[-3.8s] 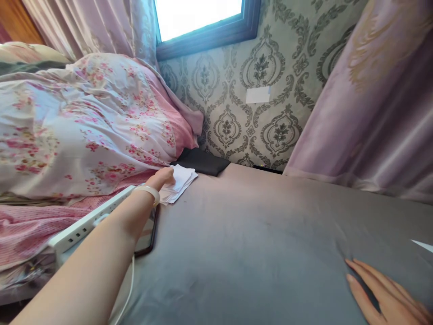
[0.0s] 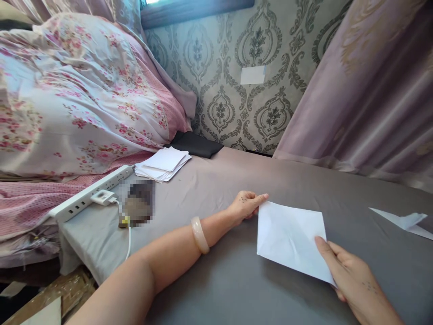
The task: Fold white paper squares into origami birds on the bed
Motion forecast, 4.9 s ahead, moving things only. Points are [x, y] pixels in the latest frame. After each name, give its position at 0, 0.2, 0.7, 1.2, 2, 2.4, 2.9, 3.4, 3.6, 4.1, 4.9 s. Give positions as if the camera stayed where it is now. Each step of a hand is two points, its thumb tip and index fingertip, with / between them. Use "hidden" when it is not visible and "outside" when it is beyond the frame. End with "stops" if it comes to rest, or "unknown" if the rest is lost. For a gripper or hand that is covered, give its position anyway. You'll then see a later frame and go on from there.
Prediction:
white paper square: [292, 237] [292, 238] [303, 234] [296, 253] [292, 253] [282, 233] [288, 242] [283, 239] stops
left hand: [270, 194]/[257, 207] [270, 194]/[255, 207] [261, 234]/[292, 222] [269, 254]/[293, 265] [267, 251]/[287, 259] [256, 239]/[277, 239] [276, 243]/[263, 253] [263, 225]/[251, 232] [259, 220]/[251, 232] stops
right hand: [314, 237]/[310, 248] [313, 238]/[311, 251] [319, 238]/[320, 252] [305, 246]/[314, 268] [325, 254]/[312, 236] [317, 272]/[297, 250] [321, 261]/[322, 283] [312, 249]/[323, 272] [311, 250]/[325, 272] [310, 248]/[325, 270] [310, 248]/[323, 266]

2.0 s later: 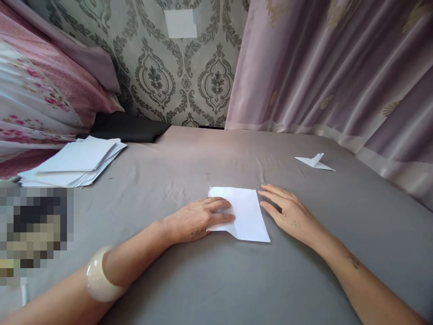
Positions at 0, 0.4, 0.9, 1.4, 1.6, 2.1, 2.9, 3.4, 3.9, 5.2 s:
white paper square: [239, 213] [231, 198] [235, 205] [232, 203] stops
left hand: [218, 220]/[236, 219] [209, 213]/[227, 205] [222, 212]/[214, 224] [213, 197]/[203, 208] [210, 194]/[203, 208] [211, 195]/[202, 208] [211, 195]/[202, 207] [213, 198]/[217, 204] [216, 207]/[216, 200] [239, 227]/[238, 227]
right hand: [263, 204]/[255, 192] [258, 221]/[244, 209] [260, 211]/[261, 228] [256, 203]/[264, 218] [255, 203]/[265, 217] [255, 202]/[265, 215] [254, 202]/[263, 213] [255, 209]/[244, 216] [229, 231]/[227, 208] [248, 230]/[251, 234]

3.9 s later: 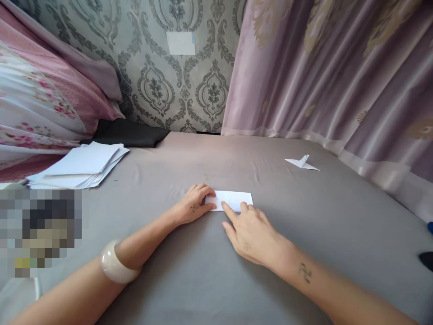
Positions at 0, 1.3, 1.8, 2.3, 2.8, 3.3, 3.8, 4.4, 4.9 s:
white paper square: [230, 200] [229, 200] [233, 199] [229, 202] [229, 201] [239, 182] [223, 190] [230, 201] [232, 196]
left hand: [215, 204]/[215, 198] [237, 219]/[235, 221] [229, 210]/[227, 214] [215, 211]/[212, 212] [204, 197]/[204, 192] [215, 191]/[222, 174] [209, 200]/[217, 201] [213, 209]/[222, 205] [215, 187]/[215, 196]
right hand: [227, 222]/[225, 204] [244, 222]/[247, 226] [235, 210]/[237, 210] [245, 214]/[244, 214] unknown

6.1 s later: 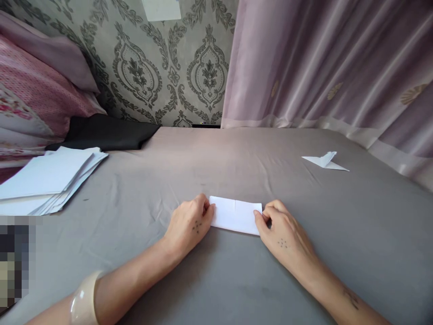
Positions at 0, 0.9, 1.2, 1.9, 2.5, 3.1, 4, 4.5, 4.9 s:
white paper square: [235, 215] [235, 215] [233, 215] [235, 218] [234, 218] [236, 218] [246, 216] [238, 230] [244, 221]
left hand: [210, 206]/[206, 214] [211, 206]/[207, 214] [211, 207]/[210, 202] [212, 224]/[218, 210] [197, 229]/[216, 213] [196, 223]/[212, 210] [224, 220]/[222, 221] [225, 219]/[223, 206] [239, 245]/[230, 211]
right hand: [257, 212]/[269, 228] [256, 213]/[262, 213] [261, 225]/[248, 232] [238, 259]/[220, 230] [261, 256]/[244, 245] [290, 250]/[277, 259] [267, 225]/[264, 209] [274, 237]/[257, 235] [259, 239]/[247, 235]

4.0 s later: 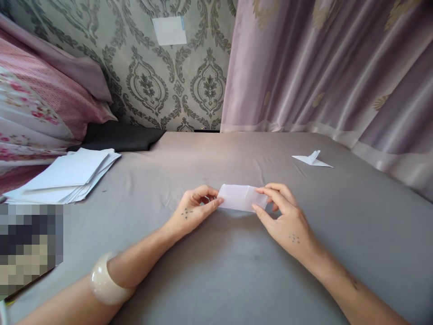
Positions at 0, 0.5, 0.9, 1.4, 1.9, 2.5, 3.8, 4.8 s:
white paper square: [241, 198] [234, 207] [239, 202] [237, 200] [218, 192] [220, 196] [224, 191] [226, 188]
left hand: [223, 200]/[222, 202] [224, 196]/[223, 191] [235, 217]/[228, 195] [238, 212]/[227, 184] [205, 194]/[202, 184] [213, 199]/[213, 187] [232, 214]/[233, 221] [229, 209]/[232, 216]
right hand: [258, 205]/[256, 193] [262, 211]/[249, 209] [252, 216]/[242, 213] [247, 222]/[234, 219] [255, 210]/[244, 204] [250, 217]/[244, 222] [263, 220]/[250, 221] [255, 214]/[252, 220]

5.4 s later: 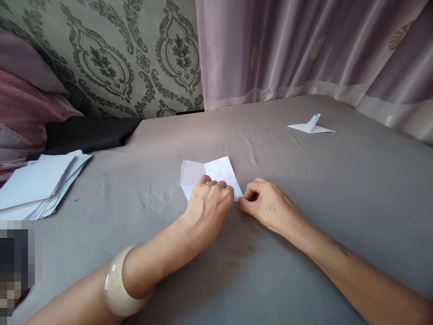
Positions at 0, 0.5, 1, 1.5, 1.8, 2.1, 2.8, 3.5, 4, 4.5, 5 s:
left hand: [216, 201]/[223, 209] [215, 203]/[224, 209] [217, 203]/[223, 206] [216, 204]/[222, 208] [216, 205]/[223, 208] [219, 204]/[224, 207] [195, 189]/[196, 187] [199, 178]/[196, 187] [199, 182]/[194, 187] [201, 178]/[198, 186] [206, 179]/[205, 185]
right hand: [242, 199]/[248, 206] [257, 204]/[244, 203] [246, 197]/[245, 205] [246, 199]/[248, 203] [252, 195]/[251, 201] [245, 201]/[234, 205] [232, 216]/[229, 208] [224, 213]/[223, 196] [219, 212]/[219, 194] [216, 217]/[214, 195] [218, 219]/[217, 198]

